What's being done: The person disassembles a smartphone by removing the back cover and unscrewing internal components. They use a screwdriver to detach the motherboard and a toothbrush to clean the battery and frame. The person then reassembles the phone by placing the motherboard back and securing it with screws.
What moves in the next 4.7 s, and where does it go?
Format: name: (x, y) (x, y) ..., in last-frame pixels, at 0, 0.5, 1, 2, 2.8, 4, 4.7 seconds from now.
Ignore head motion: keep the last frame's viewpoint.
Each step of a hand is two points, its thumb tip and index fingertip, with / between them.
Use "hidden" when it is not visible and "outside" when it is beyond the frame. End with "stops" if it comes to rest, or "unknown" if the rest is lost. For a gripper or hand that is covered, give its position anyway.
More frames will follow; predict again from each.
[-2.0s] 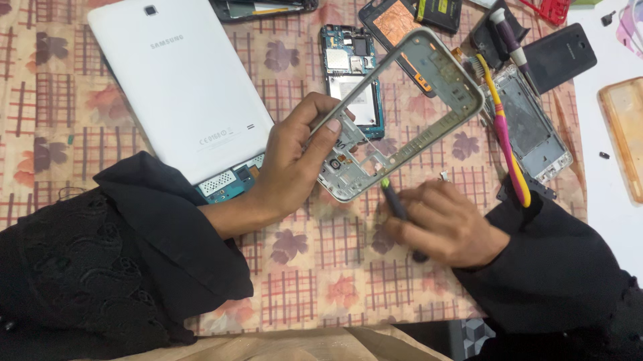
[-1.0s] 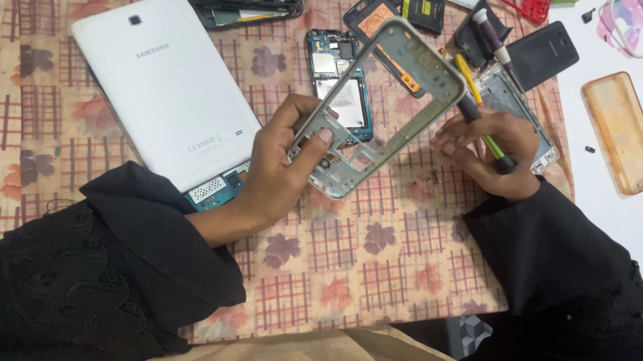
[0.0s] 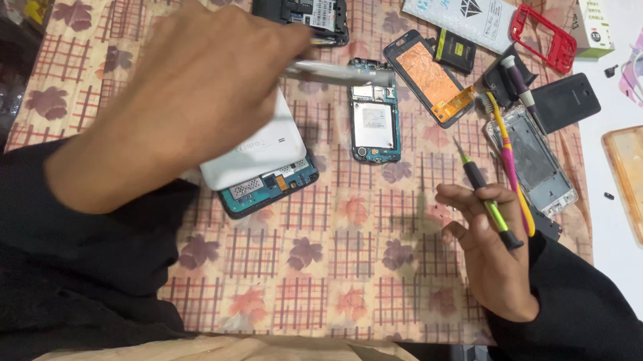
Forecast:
silver phone mid-frame housing: (327, 72) (224, 133) stops
green and black screwdriver: (484, 195) (519, 183) (482, 203) (448, 216) (398, 274) (403, 271) (404, 274)
black phone chassis with white label: (374, 110) (374, 110) (385, 161) (373, 220) (370, 228) (373, 228) (376, 237)
blue phone motherboard: (373, 90) (373, 90) (388, 133) (375, 193) (376, 198) (376, 198) (394, 204)
L-shaped blue circuit strip: (392, 155) (392, 155) (392, 210) (389, 272) (379, 283) stops
left hand: (267, 57)/(278, 59) (353, 165)/(338, 138) (367, 213)/(365, 195) (345, 283)/(343, 273) (364, 228)/(366, 171) (357, 228)/(353, 170) (371, 226)/(383, 170)
right hand: (485, 217)/(484, 194) (553, 249)/(531, 218) (484, 244)/(482, 213) (424, 256)/(437, 233) (390, 302)/(389, 287) (383, 299)/(392, 284) (379, 306)/(393, 288)

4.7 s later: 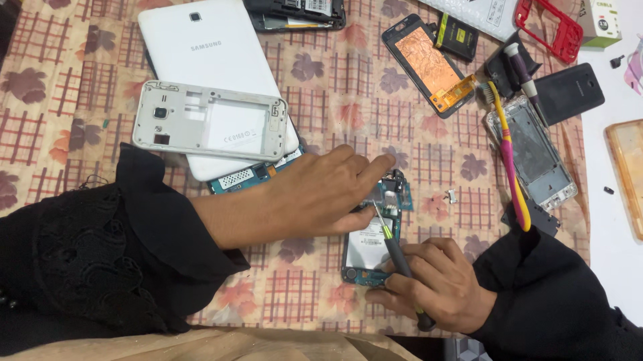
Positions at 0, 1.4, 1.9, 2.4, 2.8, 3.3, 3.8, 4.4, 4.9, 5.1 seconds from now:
green and black screwdriver: (401, 264) (392, 259) (413, 277) (502, 125) (520, 106) (517, 93) (514, 107) stops
yellow and pink toothbrush: (507, 152) (507, 152) (507, 152) (507, 152) (507, 152) (507, 152) (508, 134) (428, 187) (429, 178) (438, 178)
black phone chassis with white label: (373, 227) (371, 220) (371, 220) (371, 220) (371, 220) (371, 220) (366, 217) (367, 215) stops
blue phone motherboard: (392, 193) (393, 173) (392, 171) (440, 144) (437, 131) (426, 126) stops
L-shaped blue circuit strip: (378, 280) (378, 274) (389, 288) (470, 137) (486, 131) (464, 130) stops
left hand: (368, 214)/(381, 156) (373, 185)/(363, 163) (371, 183)/(367, 161) (400, 143)/(417, 121) (406, 158)/(415, 120) (361, 355)/(402, 319) (345, 320)/(353, 279) (343, 304)/(355, 269) (339, 298)/(335, 284) (339, 298)/(333, 285)
right hand: (374, 295)/(389, 278) (374, 285)/(389, 274) (394, 302)/(395, 296) (461, 147)/(480, 129) (467, 140)/(493, 102) (491, 126)/(517, 105) (500, 151)/(519, 142) (456, 201)/(455, 183) (451, 192)/(459, 187) (457, 186)/(464, 174)

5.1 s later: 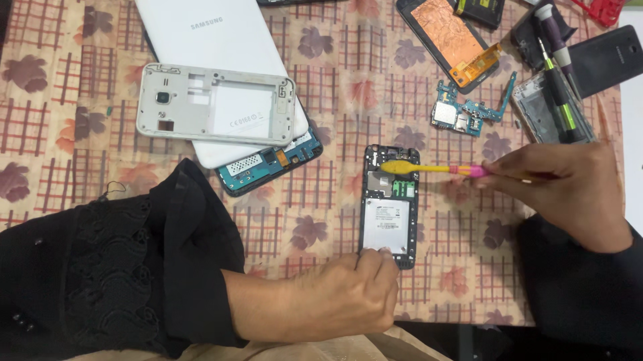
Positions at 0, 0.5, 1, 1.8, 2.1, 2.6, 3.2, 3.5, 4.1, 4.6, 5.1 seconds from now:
yellow and pink toothbrush: (468, 170) (483, 159) (479, 172) (469, 165) (480, 192) (487, 209) (456, 214) (483, 217) (581, 88) (501, 112) (506, 163)
black phone chassis with white label: (390, 207) (386, 205) (387, 202) (383, 167) (389, 166) (393, 170) (393, 169) (393, 169) (393, 173) (395, 172) (391, 177)
blue phone motherboard: (456, 112) (456, 112) (456, 112) (456, 112) (456, 112) (456, 112) (456, 112) (456, 112) (456, 112) (462, 112) (462, 140)
left hand: (356, 293)/(351, 280) (359, 290)/(357, 274) (359, 285)/(355, 271) (358, 242)/(361, 232) (373, 224)/(387, 169) (371, 235)/(384, 158) (369, 245)/(384, 158) (367, 242)/(384, 157) (370, 245)/(385, 160) (371, 245)/(386, 160) (399, 248)/(418, 157)
right hand: (483, 175)/(491, 162) (505, 163)/(510, 156) (500, 178)/(510, 181) (500, 173)/(505, 165) (504, 197)/(509, 189) (509, 213)/(509, 202) (489, 219)/(490, 209) (518, 219)/(516, 212) (529, 124)/(542, 100) (501, 130)/(517, 103) (463, 169)/(481, 163)

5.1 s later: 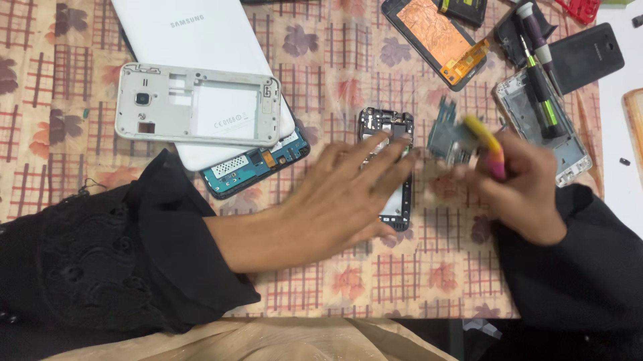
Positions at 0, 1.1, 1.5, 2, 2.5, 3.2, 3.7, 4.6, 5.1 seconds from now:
yellow and pink toothbrush: (493, 158) (440, 173) (479, 155) (507, 132) (489, 147) (472, 169) (459, 206) (444, 159) (471, 157)
blue phone motherboard: (451, 136) (383, 139) (382, 140) (408, 164) (393, 136) (400, 144) (399, 124) (402, 133) (411, 134)
left hand: (391, 244)/(409, 154) (383, 174)/(382, 106) (383, 177)/(375, 102) (385, 186)/(394, 130) (378, 161)/(376, 105) (377, 159)/(392, 127) (389, 111)/(393, 99) (392, 117)/(409, 93) (390, 116)/(394, 102)
right hand: (453, 166)/(470, 160) (436, 193)/(434, 162) (472, 144)/(486, 143) (499, 144)/(517, 128) (495, 161)/(511, 149) (487, 183)/(494, 164) (451, 194)/(461, 162) (423, 146)/(427, 113) (433, 136)/(425, 114)

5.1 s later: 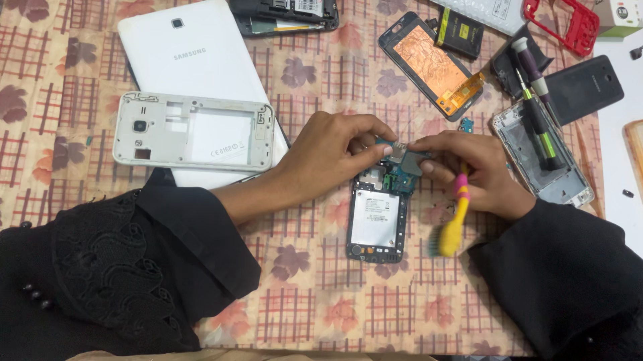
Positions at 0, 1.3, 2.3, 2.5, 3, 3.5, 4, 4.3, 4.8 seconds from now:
silver phone mid-frame housing: (193, 131) (193, 131) (193, 131) (193, 131) (193, 131) (193, 131) (197, 144) (194, 127) (219, 131)
yellow and pink toothbrush: (462, 188) (495, 174) (440, 210) (433, 212) (426, 214) (434, 223) (465, 227) (513, 162) (480, 130)
black phone chassis with white label: (381, 204) (381, 204) (381, 204) (381, 204) (381, 204) (381, 204) (381, 204) (381, 204) (381, 176)
blue phone motherboard: (404, 167) (413, 156) (385, 169) (383, 172) (383, 170) (378, 169) (378, 169) (378, 169) (382, 146)
L-shaped blue circuit strip: (466, 127) (466, 127) (466, 127) (466, 127) (466, 127) (466, 127) (466, 127) (466, 127) (470, 142)
left hand: (385, 150)/(389, 137) (387, 150)/(391, 145) (383, 145)/(378, 138) (377, 149)/(370, 145) (378, 182)/(380, 145) (358, 170)/(369, 130) (218, 137)/(220, 135) (272, 150)/(286, 109) (347, 249)/(365, 229)
right hand: (426, 168)/(417, 148) (444, 140)/(454, 119) (420, 190)/(410, 171) (417, 188)/(406, 173) (415, 185)/(407, 174) (420, 184)/(411, 179) (437, 186)/(441, 177) (497, 159)/(483, 149) (490, 155)/(514, 138)

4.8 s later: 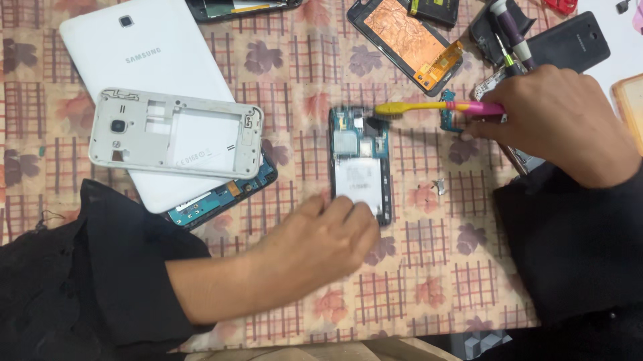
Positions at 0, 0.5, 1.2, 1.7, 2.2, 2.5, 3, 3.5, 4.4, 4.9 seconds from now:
yellow and pink toothbrush: (464, 106) (506, 175) (441, 251) (434, 231) (432, 225) (426, 235) (420, 235) (416, 232) (407, 234) (407, 234)
black phone chassis with white label: (361, 165) (357, 145) stops
blue phone motherboard: (359, 133) (352, 110) stops
L-shaped blue circuit strip: (449, 125) (421, 152) (361, 209) (363, 187) (365, 184) (361, 187) (352, 195) stops
left hand: (330, 245)/(348, 223) (356, 312)/(362, 272) (364, 245)/(353, 230) (360, 228)/(348, 212) (359, 226)/(344, 204) (347, 222)/(336, 208) (346, 204)/(345, 191) (356, 202)/(346, 195) (338, 194)/(348, 186) (357, 192)/(342, 185)
right hand: (476, 132)/(500, 112) (456, 167)/(457, 144) (400, 203)/(399, 196) (400, 180)/(407, 180) (409, 193)/(396, 177) (402, 215)/(392, 193) (403, 217)/(386, 201) (404, 208)/(384, 199) (407, 208)/(385, 200) (410, 207)/(389, 201)

